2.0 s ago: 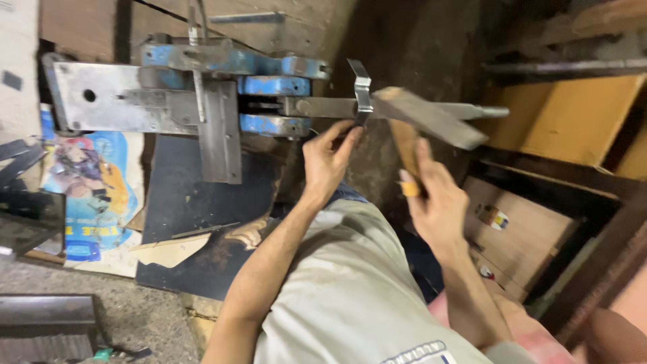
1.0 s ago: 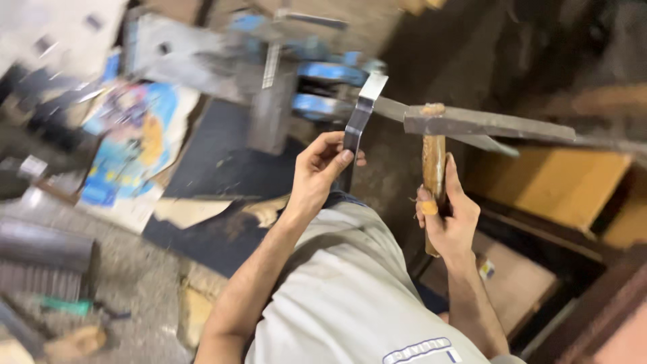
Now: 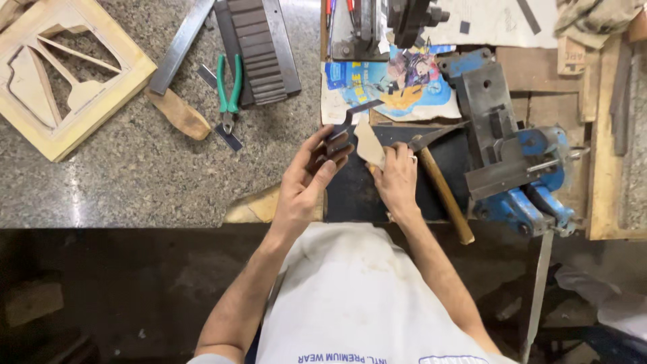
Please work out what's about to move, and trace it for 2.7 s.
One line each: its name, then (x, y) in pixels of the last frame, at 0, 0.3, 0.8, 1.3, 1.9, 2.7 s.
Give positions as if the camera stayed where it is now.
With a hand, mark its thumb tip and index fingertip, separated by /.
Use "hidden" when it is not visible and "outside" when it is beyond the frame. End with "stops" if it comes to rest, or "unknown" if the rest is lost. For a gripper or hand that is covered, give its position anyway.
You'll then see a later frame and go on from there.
bent metal strip: (344, 126) (341, 130) (381, 148) (383, 154) (386, 165) (376, 152)
pale wooden template piece: (369, 146) (389, 153) (404, 149) (405, 162) (410, 167) (396, 161)
left hand: (331, 163)/(330, 129) (339, 163)/(337, 127) (376, 179)/(376, 138) (376, 183)/(382, 146) (381, 195)/(388, 153) (375, 178)/(374, 135)
right hand: (371, 167)/(386, 149) (383, 176)/(395, 152) (394, 189)/(418, 147) (392, 200)/(421, 156) (399, 204)/(426, 161) (395, 188)/(412, 154)

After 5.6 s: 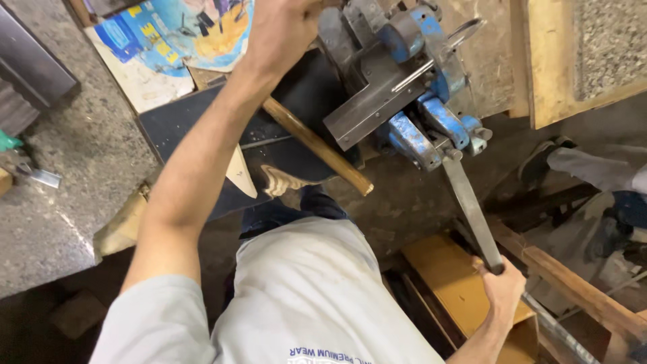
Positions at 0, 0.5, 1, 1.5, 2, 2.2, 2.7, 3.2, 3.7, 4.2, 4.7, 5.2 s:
bent metal strip: hidden (275, 181) (57, 216) (52, 240) (34, 262) (35, 265) (46, 274) (48, 271) (70, 245) (107, 218) (123, 217) (166, 165)
pale wooden template piece: (239, 170) (261, 150) (287, 126) (238, 141) (221, 154) (217, 160) (220, 169) (209, 189) (232, 177) (212, 196) (211, 207) (216, 178)
steel lever of bench cutter: (473, 212) (477, 245) stops
right hand: (476, 259)/(489, 254) (286, 236)/(285, 221) (236, 185)/(244, 148) (147, 226)/(143, 172) (128, 244)/(104, 202) (128, 250)/(95, 213) (136, 247)/(124, 202) (125, 247)/(126, 211) (171, 239)/(189, 222) (154, 258)/(173, 228) (172, 257)/(188, 227) (201, 204)/(208, 193)

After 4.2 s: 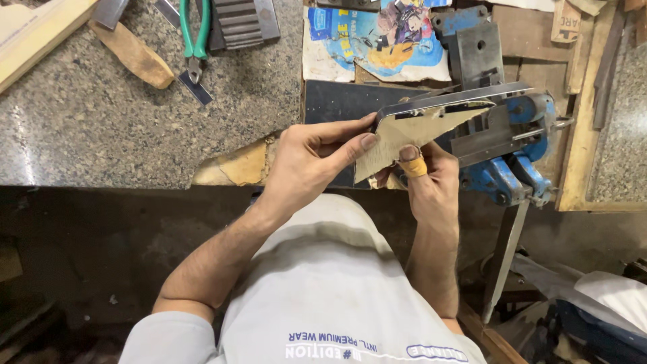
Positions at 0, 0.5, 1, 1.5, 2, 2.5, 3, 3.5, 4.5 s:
hammer with wooden handle: (428, 167) (428, 167) (428, 167) (428, 129) (442, 135) (327, 93) (276, 57) (308, 71) (419, 135)
bent metal strip: (440, 101) (442, 106) (419, 95) (349, 65) (270, 27) (263, 26) (255, 18) (258, 22) (307, 106)
pale wooden template piece: (409, 134) (412, 141) (390, 128) (364, 104) (364, 104) (364, 104) (364, 104) (364, 104) (366, 115)
left hand: (370, 142)/(375, 118) (372, 150)/(378, 126) (359, 136)/(362, 119) (339, 117)/(339, 106) (282, 62)/(277, 55) (272, 54)/(267, 53) (265, 53)/(260, 48) (266, 52)/(261, 51) (297, 120)/(293, 100)
right hand: (409, 149)/(390, 142) (410, 156)/(395, 147) (394, 138)/(378, 136) (404, 128)/(417, 124) (445, 127)/(433, 127) (326, 97)/(337, 65) (290, 67)/(288, 33) (317, 75)/(323, 46) (353, 118)/(363, 108)

